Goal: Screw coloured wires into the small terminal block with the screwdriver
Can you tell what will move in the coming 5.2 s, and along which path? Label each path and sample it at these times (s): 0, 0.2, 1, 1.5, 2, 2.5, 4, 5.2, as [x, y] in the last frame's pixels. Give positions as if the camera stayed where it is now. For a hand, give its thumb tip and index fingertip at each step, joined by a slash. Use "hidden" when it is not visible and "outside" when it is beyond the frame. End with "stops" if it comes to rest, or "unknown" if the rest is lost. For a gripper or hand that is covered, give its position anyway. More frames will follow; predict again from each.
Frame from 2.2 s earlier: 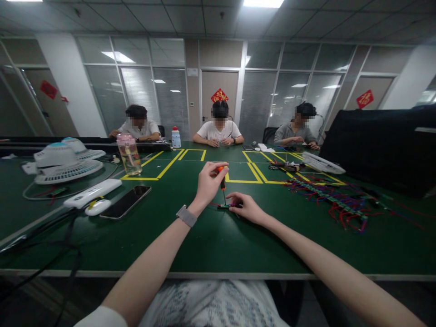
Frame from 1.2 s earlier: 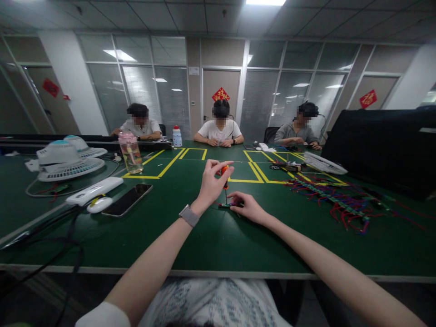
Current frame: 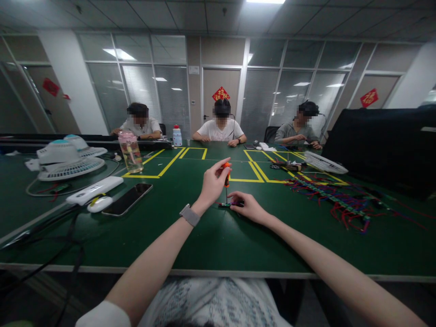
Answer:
orange-handled screwdriver: [227, 183] [226, 183] [225, 182] [226, 183] [225, 181] [227, 181] [218, 181] [218, 192]
left hand: [229, 168]/[232, 159] [230, 168]/[231, 161] [229, 167]/[231, 160] [231, 169]/[232, 161] [224, 167]/[230, 158] [229, 169]/[233, 159] [215, 165]/[215, 161] unknown

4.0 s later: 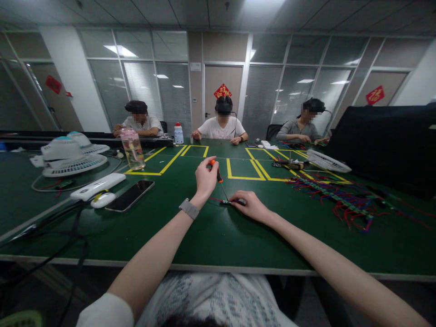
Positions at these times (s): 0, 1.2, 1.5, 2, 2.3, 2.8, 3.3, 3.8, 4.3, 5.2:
orange-handled screwdriver: [219, 178] [220, 189] [220, 192] [221, 195] [222, 194] [221, 186] [200, 161] [201, 161] [206, 165] [208, 166]
small terminal block with red wires: [226, 202] [226, 202] [228, 203] [229, 202] [229, 202] [231, 203] [228, 204] [226, 205] [305, 225] [333, 228]
right hand: [232, 204]/[228, 204] [233, 203]/[228, 204] [231, 204]/[228, 206] [231, 204]/[228, 206] [232, 201]/[229, 203] [237, 198]/[236, 199] [228, 200]/[227, 202] [229, 206]/[227, 207] [310, 232]/[308, 230] [338, 234]/[339, 232]

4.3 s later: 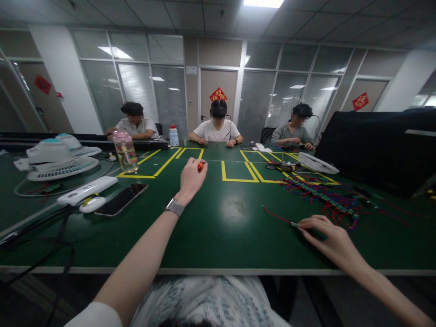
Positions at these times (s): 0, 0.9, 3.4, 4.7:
small terminal block with red wires: [296, 225] [325, 228] [382, 234] [367, 223]
right hand: [301, 232]/[299, 230] [327, 233]/[328, 231] [393, 246]/[379, 239] [376, 237]/[362, 224]

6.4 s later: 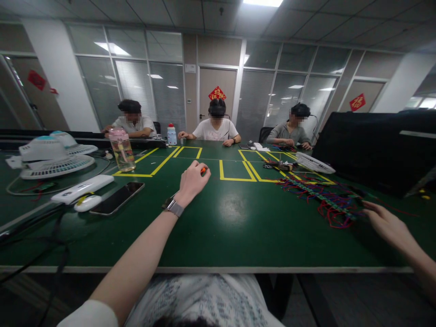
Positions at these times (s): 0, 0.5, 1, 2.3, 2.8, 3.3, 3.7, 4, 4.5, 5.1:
orange-handled screwdriver: [203, 171] [204, 172] [205, 172] [205, 171] [206, 172] [206, 172] [205, 171] [201, 157] [214, 184] [218, 185]
small terminal block with blue and red wires: hidden hidden hidden [280, 180] [277, 182] [263, 181] [251, 179] [230, 192] [213, 217] [214, 217]
left hand: [209, 170]/[207, 171] [209, 171]/[209, 172] [210, 171]/[210, 173] [211, 171]/[210, 173] [210, 171]/[210, 173] [211, 172]/[210, 173] [210, 170]/[211, 170] [203, 157]/[208, 153] [218, 160]/[218, 161] [217, 167]/[219, 174]

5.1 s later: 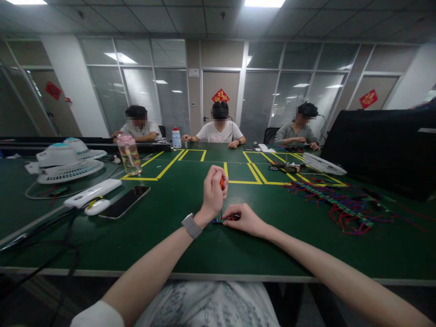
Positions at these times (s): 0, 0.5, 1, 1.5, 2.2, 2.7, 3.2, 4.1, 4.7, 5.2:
left hand: [221, 170]/[224, 178] [222, 172]/[224, 179] [233, 177]/[237, 176] [234, 179]/[240, 175] [234, 176]/[238, 173] [233, 176]/[239, 172] [232, 175]/[240, 171] [231, 174]/[239, 170] [232, 175]/[235, 171] [231, 174]/[234, 169]

